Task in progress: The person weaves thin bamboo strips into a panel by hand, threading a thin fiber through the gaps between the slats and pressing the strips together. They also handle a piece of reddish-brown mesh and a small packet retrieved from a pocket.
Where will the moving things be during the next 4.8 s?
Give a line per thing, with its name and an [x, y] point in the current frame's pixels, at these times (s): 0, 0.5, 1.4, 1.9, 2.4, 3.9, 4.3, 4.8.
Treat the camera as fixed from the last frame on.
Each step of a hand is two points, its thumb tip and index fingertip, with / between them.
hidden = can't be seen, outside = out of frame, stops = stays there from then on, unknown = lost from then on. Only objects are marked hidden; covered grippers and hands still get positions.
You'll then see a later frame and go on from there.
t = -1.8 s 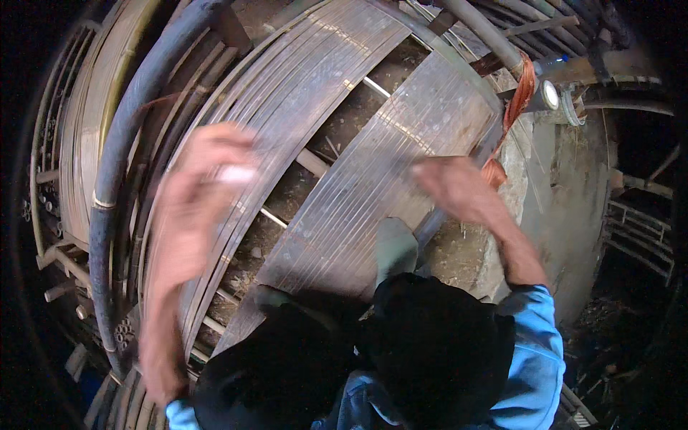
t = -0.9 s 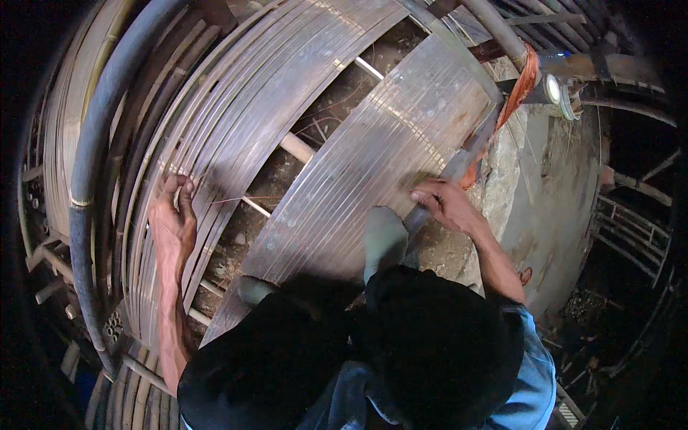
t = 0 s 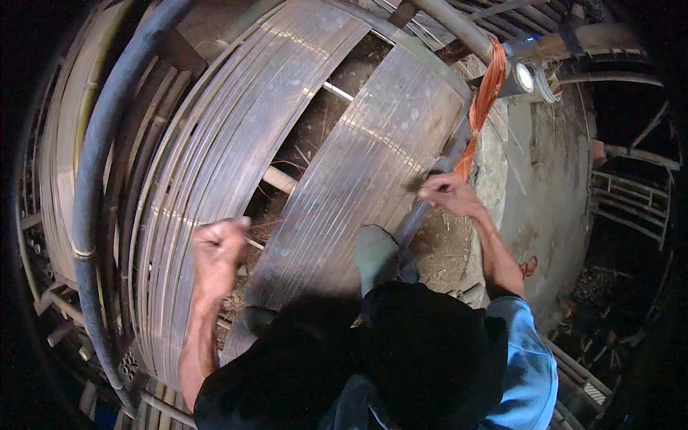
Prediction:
reddish-brown fiber mesh bundle: [482, 107] [469, 138] [455, 149] [460, 152] [487, 160] [477, 157] stops
thin reddish fiber strand: [274, 221] [307, 220] [369, 217] [382, 212] [106, 262] [94, 208] [128, 296] [169, 263]
left hand: [243, 225]/[233, 256] [179, 235]/[163, 213] [360, 219]/[352, 225] [325, 174]/[327, 216] [78, 282]/[89, 284] [175, 385]/[194, 393] [215, 353]/[215, 355] [162, 268]/[165, 255]
right hand: [420, 196]/[422, 197] [413, 209]/[410, 207] [373, 220]/[372, 213] [410, 204]/[405, 177] [512, 190]/[523, 173] [73, 145]/[79, 163] [108, 271]/[104, 271] [167, 265]/[165, 239]

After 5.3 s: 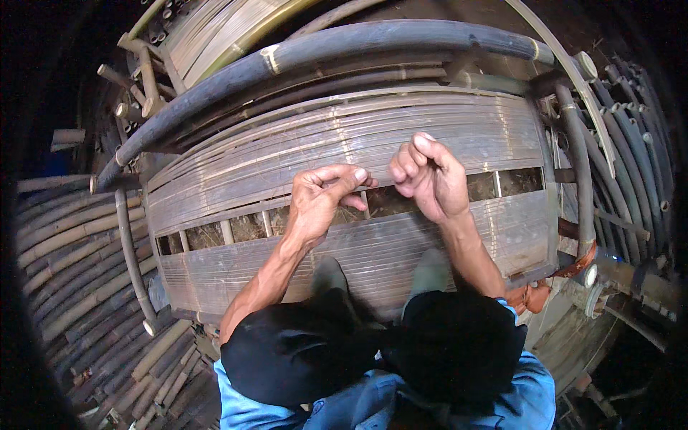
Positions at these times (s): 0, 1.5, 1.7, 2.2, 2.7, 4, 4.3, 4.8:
thin reddish fiber strand: [382, 185] [352, 161] [318, 112] [262, 77] [349, 163] [474, 181] [479, 184] [482, 192]
left hand: [362, 174]/[369, 176] [327, 98]/[342, 101] [222, 24]/[231, 12] [242, 54]/[251, 53] [350, 151]/[345, 162] [469, 175]/[468, 176] [477, 182]/[476, 183] [482, 186]/[481, 187]
right hand: [422, 144]/[410, 158] [363, 225]/[353, 201] [463, 273]/[467, 278] [446, 367]/[449, 370] [490, 217]/[498, 217] [491, 188]/[493, 182] [484, 191]/[487, 187] [483, 196]/[498, 198]

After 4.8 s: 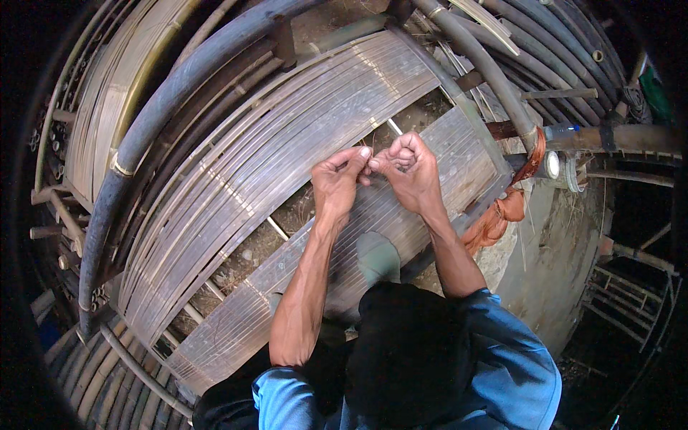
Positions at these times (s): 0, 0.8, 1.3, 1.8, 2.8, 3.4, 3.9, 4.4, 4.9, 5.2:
thin reddish fiber strand: [371, 157] [384, 167] [391, 151] [393, 157] [390, 154] [394, 155] [436, 175] [423, 134] [414, 143] [401, 143]
left hand: [367, 151]/[370, 151] [379, 168]/[379, 172] [383, 155]/[381, 153] [392, 157]/[394, 150] [388, 153]/[377, 142] [384, 153]/[388, 172] [431, 182]/[432, 187] [420, 142]/[419, 125] [401, 143]/[405, 143] [397, 149]/[398, 141]
right hand: [373, 160]/[391, 152] [389, 167]/[377, 155] [404, 154]/[397, 156] [398, 161]/[396, 162] [394, 160]/[396, 153] [405, 157]/[400, 152] [419, 173]/[417, 168] [422, 145]/[423, 145] [426, 145]/[436, 139] [403, 145]/[416, 141]

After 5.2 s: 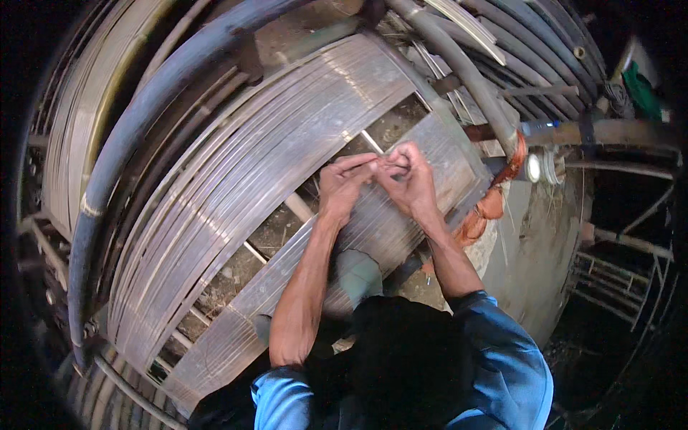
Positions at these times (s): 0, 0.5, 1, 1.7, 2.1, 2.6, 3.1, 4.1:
thin reddish fiber strand: [378, 161] [382, 167] [369, 172] [374, 171] [374, 172] [376, 179] [404, 194] hidden
left hand: [375, 168]/[375, 158] [370, 173]/[369, 166] [366, 168]/[369, 164] [372, 176]/[366, 155] [368, 174]/[359, 158] [369, 176]/[359, 166] [400, 193]/[391, 197] unknown
right hand: [381, 164]/[395, 159] [394, 164]/[405, 158] [372, 172]/[386, 169] [378, 176]/[375, 172] [380, 175]/[379, 172] [384, 178]/[384, 171] [410, 187]/[413, 180] unknown

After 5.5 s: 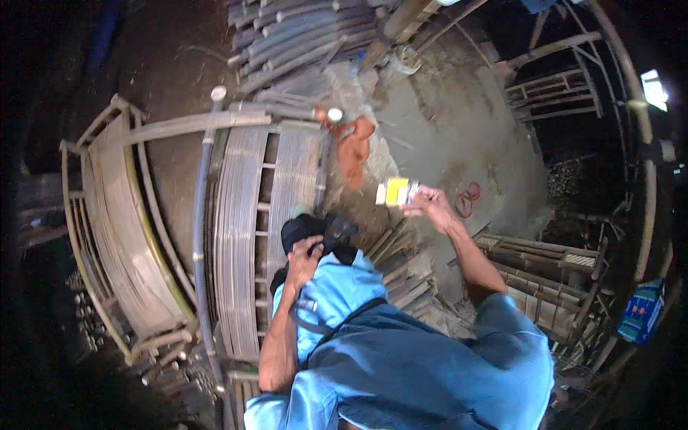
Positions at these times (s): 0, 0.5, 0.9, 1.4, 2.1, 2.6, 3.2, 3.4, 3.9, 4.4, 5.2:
small yellow and white packet: [396, 192] [445, 128] [309, 184] [296, 202] [318, 234] [296, 225] [302, 224] [310, 211] [350, 240] [366, 253] hidden
left hand: [318, 247]/[318, 238] [319, 246]/[316, 236] [296, 178]/[299, 166] [300, 196]/[289, 176] [317, 240]/[299, 214] [292, 236]/[279, 216] [296, 223]/[289, 207] [302, 218]/[291, 208] [330, 264]/[309, 251] [341, 250]/[328, 243] [365, 231]/[352, 221]
right hand: [409, 196]/[402, 194] [450, 144]/[445, 138] [334, 194]/[327, 179] [309, 197]/[305, 183] [323, 227]/[319, 219] [307, 213]/[302, 208] [357, 144]/[343, 144] [322, 200]/[316, 199] [352, 237]/[339, 228] [354, 244]/[345, 247] [354, 231]/[359, 239]

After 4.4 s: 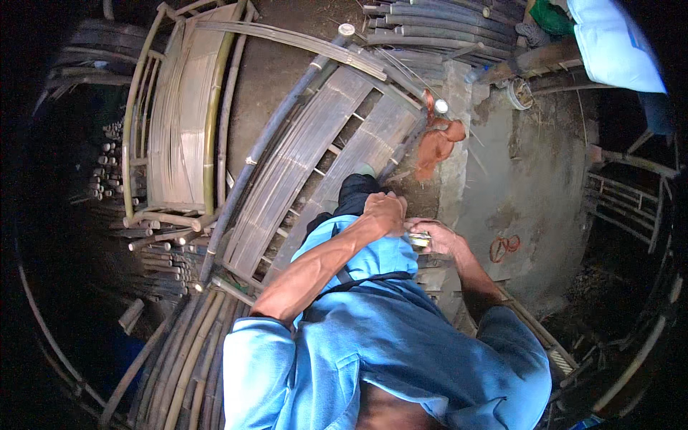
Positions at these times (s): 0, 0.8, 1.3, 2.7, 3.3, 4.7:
left hand: [402, 225]/[393, 213] [432, 221]/[425, 207] [441, 225]/[433, 212] [413, 232]/[411, 224] [405, 220]/[401, 210] [353, 229]/[343, 218]
right hand: [413, 227]/[403, 225] [421, 215]/[421, 225] [432, 239]/[427, 231] [390, 243]/[386, 234] [378, 227]/[376, 220] [391, 209]/[382, 210]

